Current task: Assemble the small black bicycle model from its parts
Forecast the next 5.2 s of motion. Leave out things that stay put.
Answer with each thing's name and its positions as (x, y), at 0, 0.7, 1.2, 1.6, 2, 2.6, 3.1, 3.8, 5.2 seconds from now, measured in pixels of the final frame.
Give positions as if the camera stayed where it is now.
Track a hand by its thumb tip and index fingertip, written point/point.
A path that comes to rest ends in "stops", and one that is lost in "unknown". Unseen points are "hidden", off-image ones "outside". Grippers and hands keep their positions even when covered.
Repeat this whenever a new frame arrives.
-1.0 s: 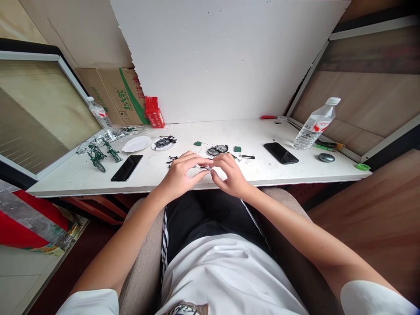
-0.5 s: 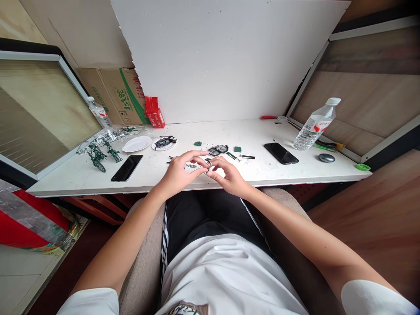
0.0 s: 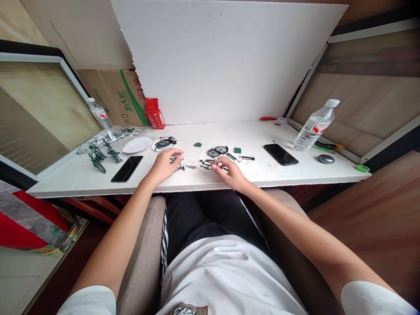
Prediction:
small black bicycle frame: (178, 164) (176, 166) (175, 164) (173, 163) (172, 163) (170, 163) (189, 155) (197, 164) (200, 166)
left hand: (183, 156)/(185, 154) (176, 163)/(173, 155) (175, 160)/(167, 149) (174, 160)/(166, 149) (172, 158)/(168, 150) (173, 157)/(169, 151) (195, 158)/(190, 150) (206, 167)/(201, 161) (207, 166)/(208, 164)

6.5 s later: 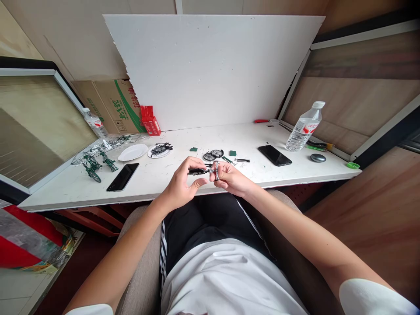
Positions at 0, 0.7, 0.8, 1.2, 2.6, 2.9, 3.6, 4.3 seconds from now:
small black bicycle frame: (198, 171) (198, 173) (198, 172) (199, 172) (179, 175) stops
left hand: (208, 178)/(204, 169) (205, 174)/(203, 172) (205, 172)/(204, 171) (205, 171)/(206, 170) (181, 162)/(178, 166) stops
right hand: (215, 168)/(213, 173) (212, 178)/(212, 173) (211, 177)/(209, 171) (210, 175)/(214, 172) (217, 167)/(216, 162) (219, 166)/(217, 162) (221, 163)/(218, 156) (216, 162)/(212, 161)

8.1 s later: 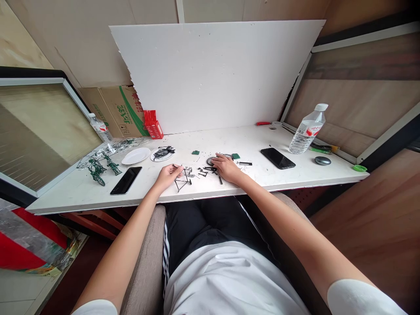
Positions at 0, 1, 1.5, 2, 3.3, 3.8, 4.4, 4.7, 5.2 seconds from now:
small black bicycle frame: (183, 179) (183, 179) (183, 179) (183, 179) (182, 179) (192, 183) (197, 192) (197, 187) (191, 169)
black spoked model wheel: (211, 161) (213, 161) (214, 160) (214, 159) (214, 156) (213, 155) (200, 166) (196, 173) (197, 168)
left hand: (184, 167)/(182, 170) (184, 167)/(182, 171) (184, 167)/(182, 171) (184, 167)/(181, 171) (183, 166)/(180, 170) (198, 170)/(193, 173) (206, 181)/(201, 182) (206, 180)/(201, 178) (198, 170)/(199, 163)
right hand: (217, 166)/(209, 163) (216, 166)/(213, 160) (217, 162)/(214, 159) (220, 161)/(216, 159) (219, 156)/(217, 159) (218, 154)/(216, 156) (206, 165)/(204, 160) (203, 171)/(201, 168) (206, 168)/(207, 148)

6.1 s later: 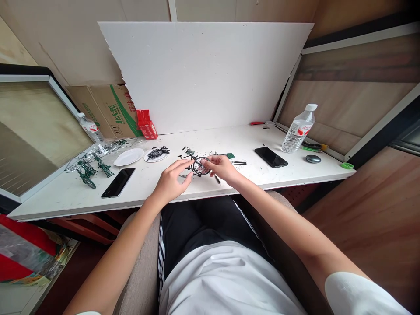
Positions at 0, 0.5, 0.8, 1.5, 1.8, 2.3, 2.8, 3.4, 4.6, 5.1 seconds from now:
small black bicycle frame: (191, 161) (189, 161) (188, 161) (187, 163) (183, 162) (174, 157) (174, 157) (175, 157) (174, 157) (181, 161)
black spoked model wheel: (201, 166) (199, 163) (198, 164) (198, 165) (196, 163) (188, 159) (189, 160) (188, 160) (187, 160) (194, 163)
left hand: (191, 173)/(197, 161) (192, 163)/(187, 159) (193, 165)/(185, 161) (195, 169)/(186, 170) (191, 166)/(182, 168) (184, 162)/(181, 160) (185, 163)/(182, 161) (184, 163)/(181, 161) (183, 162)/(180, 161) (190, 166)/(187, 165)
right hand: (200, 160)/(202, 167) (198, 157)/(199, 162) (198, 159)/(198, 165) (199, 159)/(200, 168) (207, 151)/(201, 163) (193, 185)/(191, 184) (196, 194)/(198, 194) (198, 192)/(195, 196) (200, 183)/(194, 186) (194, 173)/(192, 175)

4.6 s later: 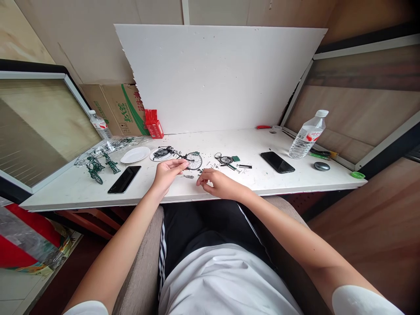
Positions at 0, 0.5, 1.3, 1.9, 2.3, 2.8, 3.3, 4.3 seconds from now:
small black bicycle frame: (180, 157) (187, 162) (193, 165) stops
black spoked model wheel: (193, 161) (200, 164) (203, 171) stops
left hand: (189, 163)/(186, 162) (196, 168)/(193, 166) (200, 171)/(199, 169) stops
right hand: (205, 185)/(198, 187) (200, 175)/(198, 177) (199, 173)/(198, 175) (199, 177)/(197, 179) stops

